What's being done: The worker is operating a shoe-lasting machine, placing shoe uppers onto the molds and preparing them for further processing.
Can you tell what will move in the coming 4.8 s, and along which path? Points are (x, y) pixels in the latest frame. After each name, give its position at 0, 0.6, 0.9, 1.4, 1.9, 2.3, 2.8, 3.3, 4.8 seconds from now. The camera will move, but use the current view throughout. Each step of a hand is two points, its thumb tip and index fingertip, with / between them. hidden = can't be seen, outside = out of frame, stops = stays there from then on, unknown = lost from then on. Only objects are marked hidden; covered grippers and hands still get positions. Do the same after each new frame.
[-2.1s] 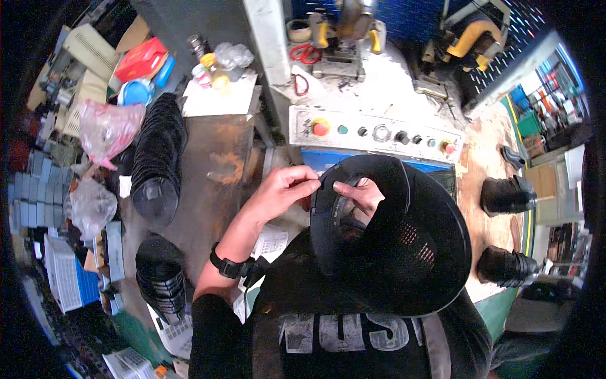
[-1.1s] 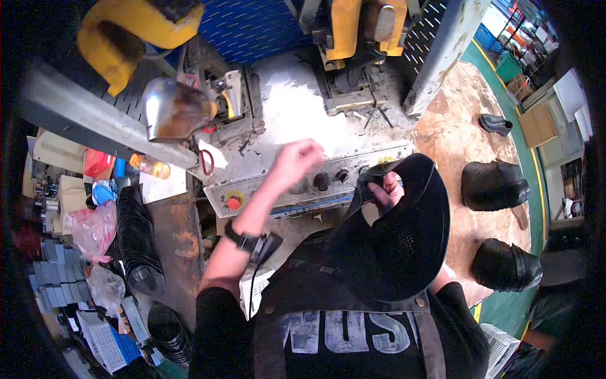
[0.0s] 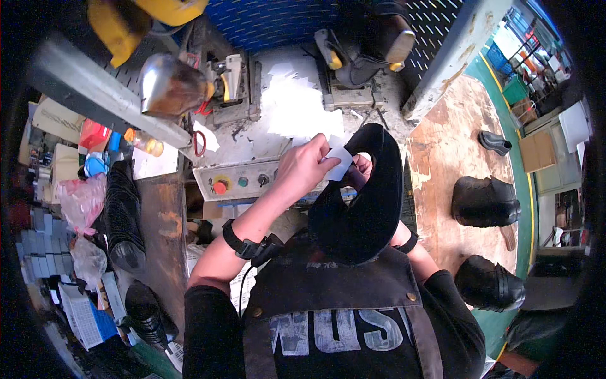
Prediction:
black leather shoe upper: (365, 201) (326, 242) (318, 256) (298, 267) (294, 280) (307, 278) (300, 284) (182, 197) (181, 101)
small white reinforcement piece: (338, 162) (309, 189) (305, 201) hidden hidden hidden hidden hidden hidden
left hand: (335, 161)/(323, 155) (305, 181)/(299, 177) (311, 199)/(306, 193) (299, 218)/(297, 204) (308, 219)/(307, 213) (298, 221)/(298, 219) (272, 232)/(293, 210) (222, 237)/(214, 225) (119, 101)/(156, 88)
right hand: (345, 166)/(347, 168) (321, 194)/(330, 193) (321, 203)/(332, 201) (309, 224)/(319, 222) (315, 229)/(319, 227) (319, 246)/(318, 241) (311, 225)/(310, 222) (285, 186)/(294, 167) (257, 112)/(249, 116)

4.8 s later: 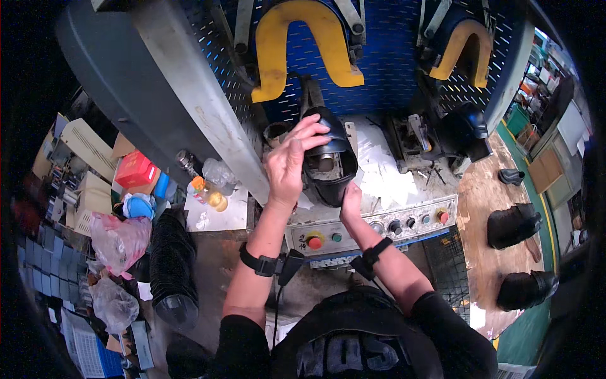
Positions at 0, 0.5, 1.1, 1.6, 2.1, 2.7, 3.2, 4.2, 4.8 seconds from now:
black leather shoe upper: (329, 156) (339, 140) (332, 111) (311, 143) stops
black leather shoe upper: (464, 131) (464, 131) (464, 131) (464, 131) (480, 171) (517, 220) (544, 211) (518, 224) (518, 224)
left hand: (297, 141)/(324, 139) (280, 209)/(300, 208) (287, 241)/(305, 243) (368, 210)/(372, 210) (464, 180)/(474, 168) (505, 268)/(512, 259) (530, 230)/(539, 227) (395, 278)/(396, 272) (203, 378)/(199, 374)
right hand: (350, 175)/(339, 178) (330, 149)/(335, 145) (344, 140)/(344, 141) (348, 178)/(342, 183) (480, 210)/(473, 210) (522, 243)/(519, 230) (545, 243)/(543, 234) (458, 251)/(452, 251) (304, 277)/(300, 276)

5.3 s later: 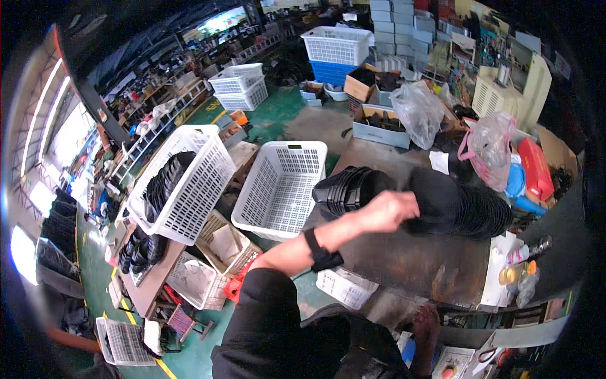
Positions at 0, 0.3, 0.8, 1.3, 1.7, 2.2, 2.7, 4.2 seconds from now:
black leather shoe upper: (434, 199) (450, 351) outside hidden outside outside hidden hidden
left hand: (404, 217)/(414, 214) (422, 319)/(426, 319) (439, 343)/(434, 344) outside outside outside outside outside
right hand: (431, 313)/(430, 306) (431, 310)/(422, 313) (389, 327)/(387, 329) (425, 327)/(424, 321) outside outside outside outside

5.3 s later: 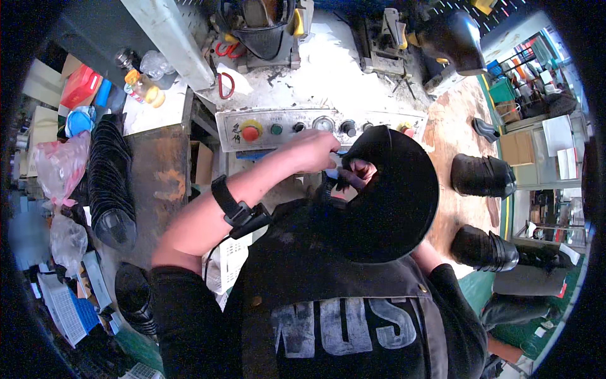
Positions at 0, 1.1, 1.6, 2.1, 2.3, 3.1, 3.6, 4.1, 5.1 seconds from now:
black leather shoe upper: (390, 197) (390, 244) (398, 239) (399, 236) (437, 219) (506, 126) (456, 63) (465, 77) (424, 59)
left hand: (333, 167)/(329, 156) (353, 189)/(350, 183) (361, 200)/(361, 190) (374, 180)/(373, 179) (404, 172)/(399, 171) (449, 143)/(451, 132) outside/(459, 1) (473, 16)/(464, 13) (327, 79)/(331, 78)
right hand: (338, 176)/(350, 179) (363, 196)/(371, 203) (378, 201)/(384, 205) (390, 193)/(388, 184) (411, 177)/(409, 172) (471, 142)/(479, 110) (471, 23)/(463, 24) (457, 109)/(441, 102) (422, 84)/(414, 86)

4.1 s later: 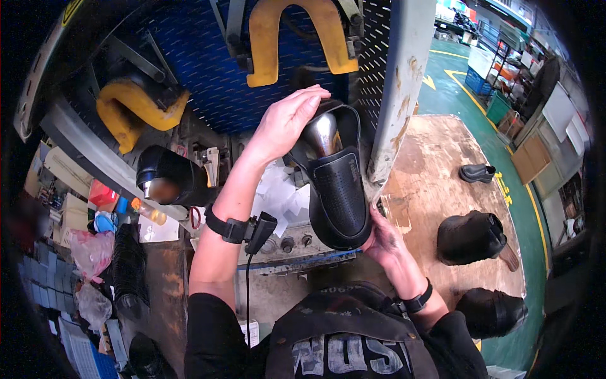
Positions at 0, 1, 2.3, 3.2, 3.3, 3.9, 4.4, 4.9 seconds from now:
black leather shoe upper: (173, 177) (173, 177) (266, 250) (524, 322) (506, 319) (499, 314) hidden hidden
black leather shoe upper: (336, 180) (363, 144) (304, 158) hidden hidden hidden hidden hidden
left hand: (317, 100)/(324, 96) (240, 217)/(247, 213) (276, 317)/(286, 307) (515, 324)/(527, 320) (519, 315)/(529, 310) (412, 322)/(417, 315) (195, 336)/(194, 334) (150, 362)/(150, 366)
right hand: (370, 204)/(352, 203) (369, 171)/(366, 174) (291, 264)/(283, 254) (514, 360)/(518, 345) (501, 358)/(505, 347) (437, 335)/(435, 329) (342, 285)/(338, 281) (219, 307)/(218, 306)

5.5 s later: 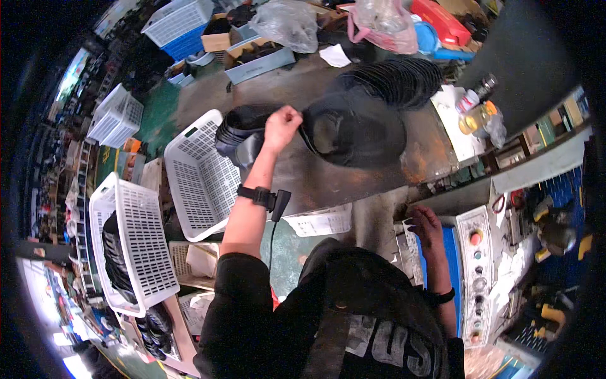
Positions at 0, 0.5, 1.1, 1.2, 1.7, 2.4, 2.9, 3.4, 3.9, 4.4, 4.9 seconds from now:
black leather shoe upper: (354, 130) (342, 168) (342, 168) (342, 168) (363, 170) (371, 160) (422, 194) (442, 319) (447, 365) (454, 378) (459, 374)
short stack of black shoe uppers: (248, 135) (259, 129) (277, 134) (285, 136) stops
left hand: (299, 113)/(293, 112) (270, 138)/(256, 134) (285, 162)/(279, 154) (298, 169)/(291, 158) (344, 148)/(340, 143) (343, 132)/(341, 128) (383, 143)/(379, 145) (464, 273)/(461, 271) (474, 314)/(472, 311) (502, 280)/(508, 273) (501, 277)/(509, 268)
right hand: (420, 216)/(417, 210) (389, 221)/(386, 218) (369, 200)/(373, 197) (367, 199)/(371, 197) (395, 187)/(396, 184) (399, 179)/(400, 175) (458, 190)/(448, 182) (457, 280)/(455, 271) (482, 329)/(482, 323) (490, 336)/(490, 332) (490, 336)/(490, 333)

